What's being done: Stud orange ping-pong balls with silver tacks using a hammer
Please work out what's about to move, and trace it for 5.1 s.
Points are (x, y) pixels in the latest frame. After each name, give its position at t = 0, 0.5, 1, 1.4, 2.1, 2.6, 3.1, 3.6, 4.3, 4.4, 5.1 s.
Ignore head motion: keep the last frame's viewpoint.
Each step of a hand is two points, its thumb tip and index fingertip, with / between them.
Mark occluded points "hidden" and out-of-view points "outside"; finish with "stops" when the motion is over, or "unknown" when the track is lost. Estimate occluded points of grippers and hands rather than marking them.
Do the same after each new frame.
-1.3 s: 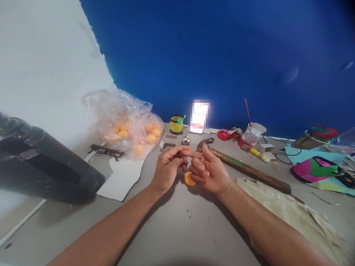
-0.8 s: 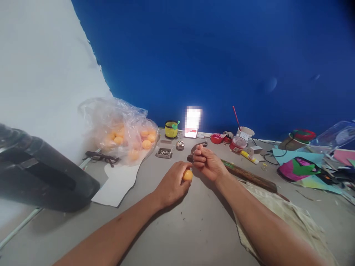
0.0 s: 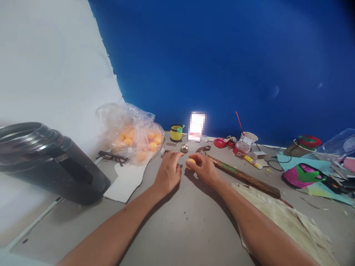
left hand: (176, 166)/(184, 156) (165, 158)/(170, 162) (166, 157)/(171, 160) (167, 157)/(171, 161) (168, 155)/(173, 157) (171, 155)/(174, 158) (171, 159)/(171, 162) (171, 159)/(170, 162) (170, 157)/(172, 159) (171, 156)/(172, 158) (183, 154)/(182, 151)
right hand: (187, 163)/(188, 162) (187, 166)/(188, 168) (186, 166)/(188, 168) (186, 167)/(188, 169) (186, 167)/(188, 168) (185, 168)/(188, 169) (186, 168)/(187, 169) (186, 169)/(187, 169) (185, 169)/(187, 168) (185, 169)/(187, 169) (186, 167)/(184, 161)

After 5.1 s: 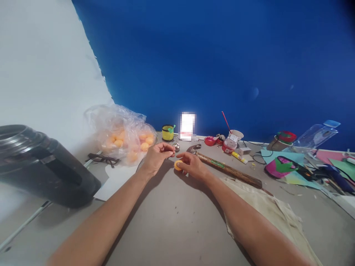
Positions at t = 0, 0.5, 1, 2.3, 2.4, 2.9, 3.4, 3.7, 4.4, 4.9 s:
orange ping-pong ball: (179, 166) (176, 172) (176, 172) (174, 161) (174, 160) (174, 161) (174, 162) stops
silver tack: (174, 152) (177, 157) (179, 160) (181, 158) (181, 158) (180, 161) stops
left hand: (173, 153)/(173, 150) (179, 160)/(176, 156) (180, 160)/(177, 157) (180, 163)/(180, 159) (179, 163)/(180, 158) (180, 164)/(180, 158) (180, 165)/(181, 159) (180, 165)/(182, 158) (181, 166)/(183, 161) (182, 166)/(184, 166)
right hand: (177, 165)/(176, 159) (177, 162)/(177, 160) (182, 159)/(182, 162) (184, 155)/(186, 156) (183, 156)/(185, 157) (180, 161)/(182, 162) (179, 162)/(180, 163) stops

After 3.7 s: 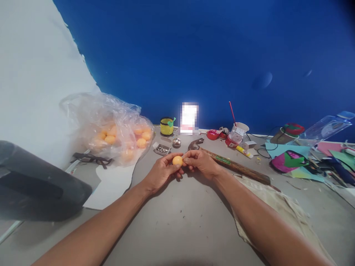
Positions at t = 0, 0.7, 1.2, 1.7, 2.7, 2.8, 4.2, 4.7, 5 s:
orange ping-pong ball: (177, 161) (178, 162) (180, 164) (180, 165) (172, 163) stops
wooden-handled claw hammer: (229, 163) (229, 163) (229, 163) (229, 163) (222, 156) (219, 154) (215, 156) stops
left hand: (184, 164)/(184, 155) (185, 165)/(186, 158) (186, 166)/(187, 164) (186, 167)/(188, 163) (180, 166)/(176, 158) (179, 166)/(176, 159) (180, 166)/(175, 162) stops
right hand: (182, 161)/(184, 161) (182, 161)/(184, 163) (182, 161)/(184, 163) (183, 159)/(183, 162) (198, 148)/(201, 145) (196, 147)/(199, 144) (187, 150)/(188, 148) (188, 151)/(190, 148) (190, 149)/(191, 146)

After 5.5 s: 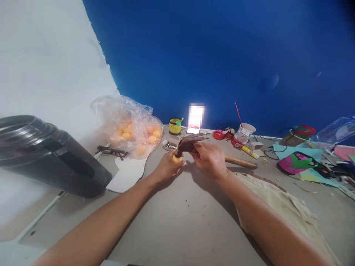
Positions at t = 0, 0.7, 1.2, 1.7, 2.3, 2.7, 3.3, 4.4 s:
orange ping-pong ball: (177, 159) (177, 159) (179, 162) (180, 166) (179, 169) (179, 167) stops
wooden-handled claw hammer: (219, 156) (233, 164) stops
left hand: (185, 162)/(182, 157) (188, 158)/(184, 164) (186, 157)/(185, 163) (187, 156)/(185, 167) stops
right hand: (194, 146)/(196, 143) (202, 151)/(202, 144) (203, 151)/(203, 148) (198, 149)/(196, 146) (191, 156)/(190, 157) (191, 156)/(189, 157) (175, 147)/(173, 147) (170, 145)/(170, 146)

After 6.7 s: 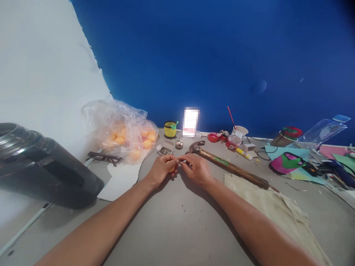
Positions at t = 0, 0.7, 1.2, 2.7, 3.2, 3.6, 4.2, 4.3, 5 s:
orange ping-pong ball: (172, 169) (174, 170) (176, 162) (175, 162) (175, 163) stops
left hand: (182, 160)/(178, 165) (180, 159)/(177, 165) (183, 164)/(182, 158) (177, 154)/(178, 158) (177, 154)/(179, 159) (179, 155)/(179, 160) stops
right hand: (182, 163)/(177, 162) (181, 162)/(178, 163) (185, 160)/(184, 160) (179, 162)/(180, 163) (180, 162)/(179, 164) (181, 162)/(177, 163) (181, 162)/(180, 164) (180, 163)/(181, 165) (180, 162)/(183, 166)

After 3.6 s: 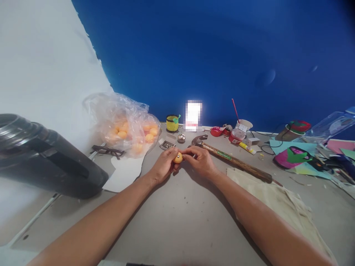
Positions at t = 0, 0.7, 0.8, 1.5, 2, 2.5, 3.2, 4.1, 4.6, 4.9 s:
left hand: (182, 149)/(182, 154) (181, 148)/(182, 154) (181, 149)/(182, 154) (183, 149)/(183, 155) (182, 149)/(182, 155) (183, 150)/(184, 156) (182, 149)/(186, 156) (181, 152)/(186, 153) (182, 159)/(184, 156) (182, 150)/(182, 153)
right hand: (183, 155)/(180, 157) (183, 156)/(182, 158) (183, 156)/(183, 159) (182, 156)/(186, 160) (181, 158)/(185, 162) (181, 158)/(186, 163) (181, 158)/(187, 164) (182, 158)/(186, 163) (181, 161)/(185, 166) (183, 156)/(186, 161)

